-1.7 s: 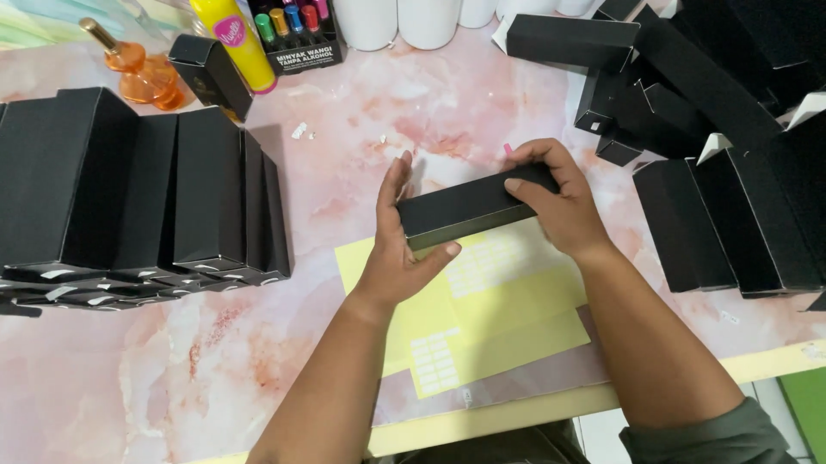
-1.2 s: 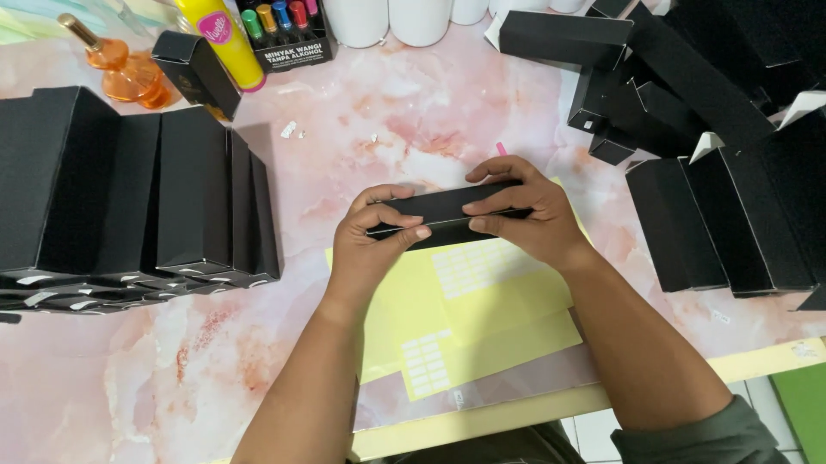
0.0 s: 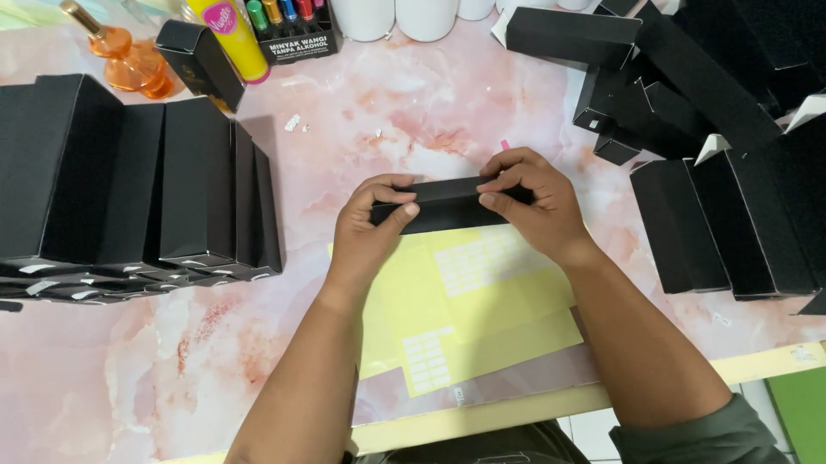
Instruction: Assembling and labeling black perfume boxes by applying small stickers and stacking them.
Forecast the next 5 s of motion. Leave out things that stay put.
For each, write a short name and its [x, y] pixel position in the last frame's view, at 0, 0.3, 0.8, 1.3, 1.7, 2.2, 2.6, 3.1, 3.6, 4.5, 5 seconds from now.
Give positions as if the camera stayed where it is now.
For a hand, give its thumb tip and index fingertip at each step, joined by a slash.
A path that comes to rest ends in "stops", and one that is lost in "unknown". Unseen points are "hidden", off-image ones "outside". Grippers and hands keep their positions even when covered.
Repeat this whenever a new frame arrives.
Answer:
long black perfume box: [452, 206] [455, 206] [458, 213] [481, 216] [459, 216] [435, 189] [445, 200] [453, 208] [454, 204] [450, 204] [458, 203]
left hand: [420, 208]/[412, 201] [435, 217]/[427, 207] [458, 236]/[398, 166] [458, 244]/[401, 172] [448, 242]/[386, 161] [419, 219]/[348, 146] [432, 229]/[373, 155] [431, 217]/[423, 202] [429, 214]/[381, 166] [428, 211]/[409, 213] [442, 217]/[423, 189]
right hand: [479, 197]/[482, 190] [472, 204]/[475, 195] [453, 213]/[460, 215] [432, 229]/[432, 225] [446, 229]/[452, 224] [509, 169]/[512, 154] [513, 165]/[490, 158] [482, 199]/[488, 189] [475, 209]/[479, 197] [479, 199]/[485, 192] [472, 208]/[478, 187]

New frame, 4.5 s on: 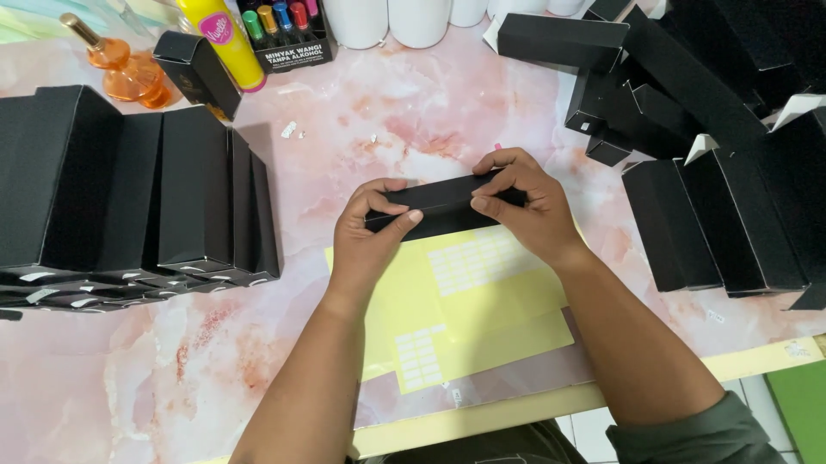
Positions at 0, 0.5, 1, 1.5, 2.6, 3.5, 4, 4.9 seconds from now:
long black perfume box: [444, 208] [451, 206] [421, 194] [441, 194] [444, 201] [440, 217] [447, 196] [481, 216]
left hand: [422, 215]/[404, 217] [436, 220]/[416, 193] [387, 193]/[370, 177] [388, 203]/[382, 169] [416, 212]/[394, 191] [418, 210]/[396, 179] [420, 242]/[366, 146] [462, 263]/[454, 206]
right hand: [472, 202]/[478, 195] [465, 211]/[471, 190] [483, 192]/[491, 135] [520, 170]/[494, 159] [503, 182]/[483, 162] [474, 211]/[475, 193] [523, 151]/[495, 171] [494, 219]/[511, 169]

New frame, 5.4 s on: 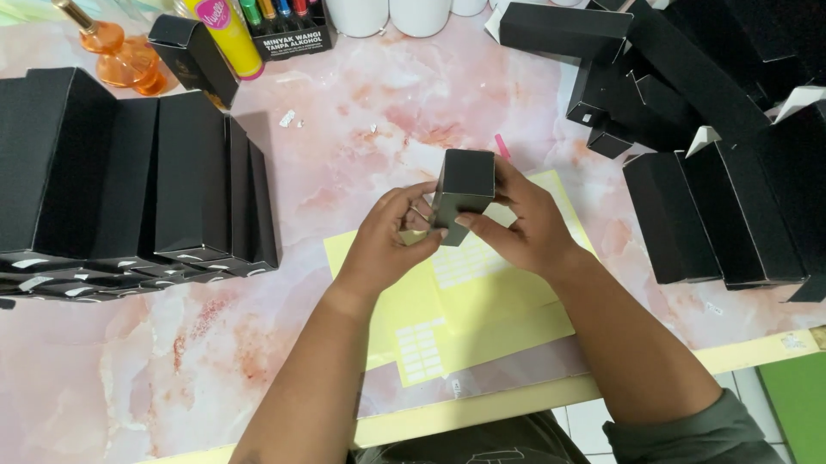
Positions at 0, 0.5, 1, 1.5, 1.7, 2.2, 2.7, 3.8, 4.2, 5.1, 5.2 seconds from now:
long black perfume box: [463, 193] [449, 183] [460, 177] [455, 178] [421, 163] [379, 165] [381, 165] [404, 182] stops
pink pen: [502, 147] [502, 147] [502, 147] [502, 147] [502, 147] [511, 180] [529, 158] [519, 174] [517, 175] [522, 177] [526, 174]
left hand: [442, 237]/[433, 186] [445, 230]/[421, 204] [438, 220]/[435, 200] [444, 225]/[413, 158] [426, 214]/[392, 165] [392, 212]/[363, 169] [396, 213]/[364, 162] [403, 229]/[403, 179] stops
right hand: [464, 218]/[471, 158] [438, 233]/[447, 189] [451, 219]/[455, 170] [448, 224]/[445, 165] [459, 231]/[464, 158] [518, 210]/[535, 218] [481, 196]/[493, 183] [466, 193]/[485, 207] [462, 196]/[484, 210] [468, 193]/[486, 207] [470, 190]/[490, 206]

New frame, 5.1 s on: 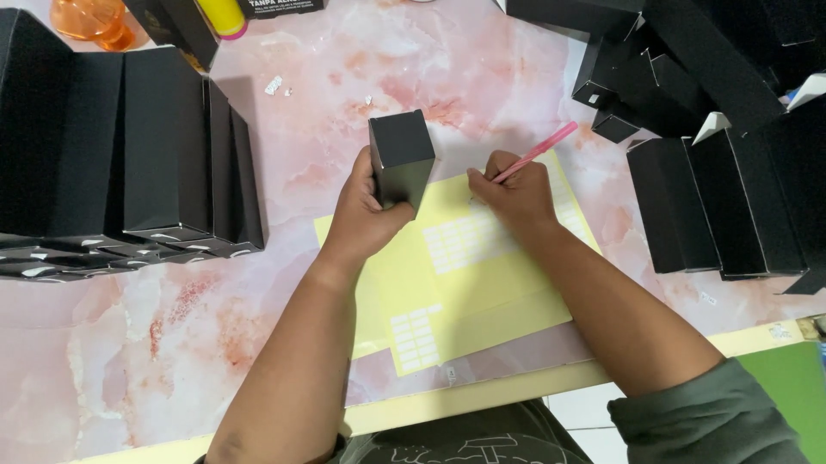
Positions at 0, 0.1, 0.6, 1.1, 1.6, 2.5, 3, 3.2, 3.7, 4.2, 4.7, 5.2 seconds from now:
pink pen: [527, 160] [532, 157] [528, 156] [530, 157] [530, 155] [544, 150] [535, 144] [521, 156] [505, 153] stops
right hand: [468, 175]/[487, 191] [471, 173]/[491, 189] [467, 179]/[489, 195] [473, 175]/[491, 192] [475, 177]/[494, 191] [481, 175]/[498, 188] [520, 183]/[534, 163] [519, 179]/[534, 172] [479, 203]/[466, 181] [480, 202]/[467, 178] [479, 200]/[471, 183] [479, 201]/[465, 183]

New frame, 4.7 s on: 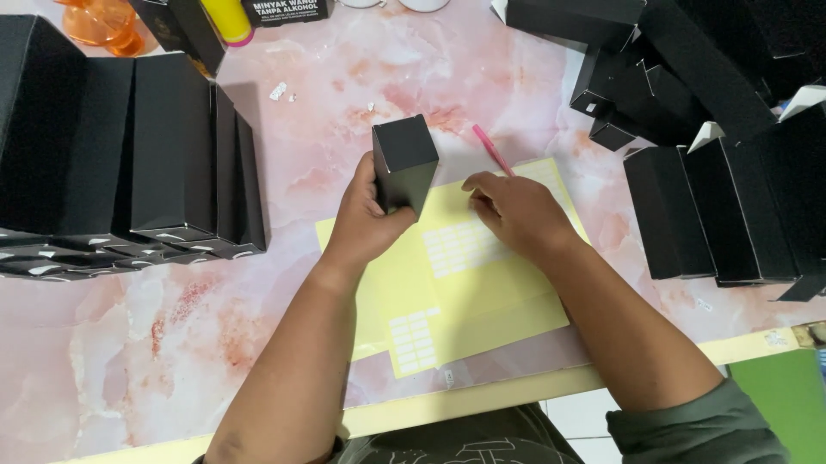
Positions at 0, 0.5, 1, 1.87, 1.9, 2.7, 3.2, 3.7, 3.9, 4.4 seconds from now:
long black perfume box: [404, 164] [405, 163] [407, 164] [386, 158] [385, 162] [373, 170] stops
small white sticker: hidden hidden hidden hidden hidden hidden hidden [487, 216] [476, 223] [469, 225]
yellow label sheet: [496, 237] [496, 237] [495, 240] [498, 238] [498, 238] [496, 245] [495, 244] [512, 241] stops
left hand: [404, 218]/[404, 165] [404, 217]/[403, 163] [404, 216]/[404, 164] [402, 188]/[350, 134] [401, 188]/[350, 132] [479, 290]/[484, 275] [480, 280]/[489, 262] [477, 235]/[477, 191] [470, 231]/[468, 188] [464, 226]/[468, 195]
right hand: [479, 205]/[471, 188] [478, 206]/[464, 188] [473, 218]/[455, 201] [482, 213]/[467, 181] [484, 212]/[466, 181] [487, 217]/[457, 194] [480, 197]/[487, 195] [487, 219]/[523, 215] [483, 230]/[506, 232] [477, 232]/[497, 200]

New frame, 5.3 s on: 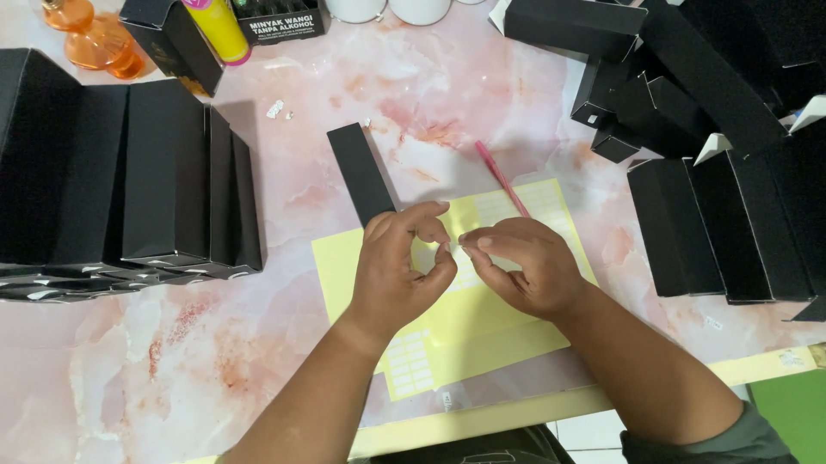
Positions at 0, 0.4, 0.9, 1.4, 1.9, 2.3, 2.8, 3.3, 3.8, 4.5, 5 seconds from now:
long black perfume box: [364, 182] [365, 191] [379, 197] [388, 162] [369, 171] [377, 169] [377, 170] [476, 231] [480, 189] [458, 192] [479, 165]
small white sticker: [456, 245] [454, 252] [443, 243] [431, 232] [431, 236] [435, 227] hidden hidden hidden hidden hidden
left hand: [443, 246]/[444, 211] [374, 205]/[326, 165] [367, 185]/[339, 170] [405, 199]/[350, 182] [372, 183]/[353, 171] [393, 195]/[347, 174] [402, 201]/[348, 172] [448, 261]/[456, 206] [424, 228]/[400, 181] [426, 230]/[389, 175] [426, 228]/[378, 160]
right hand: [469, 252]/[478, 244] [458, 252]/[474, 205] [395, 273]/[409, 174] [435, 229]/[502, 178] [440, 239]/[461, 204] [444, 229]/[447, 210] [449, 224]/[456, 191] [495, 192]/[532, 115] [546, 148]/[559, 129] [507, 200]/[511, 142] [544, 146]/[578, 125]

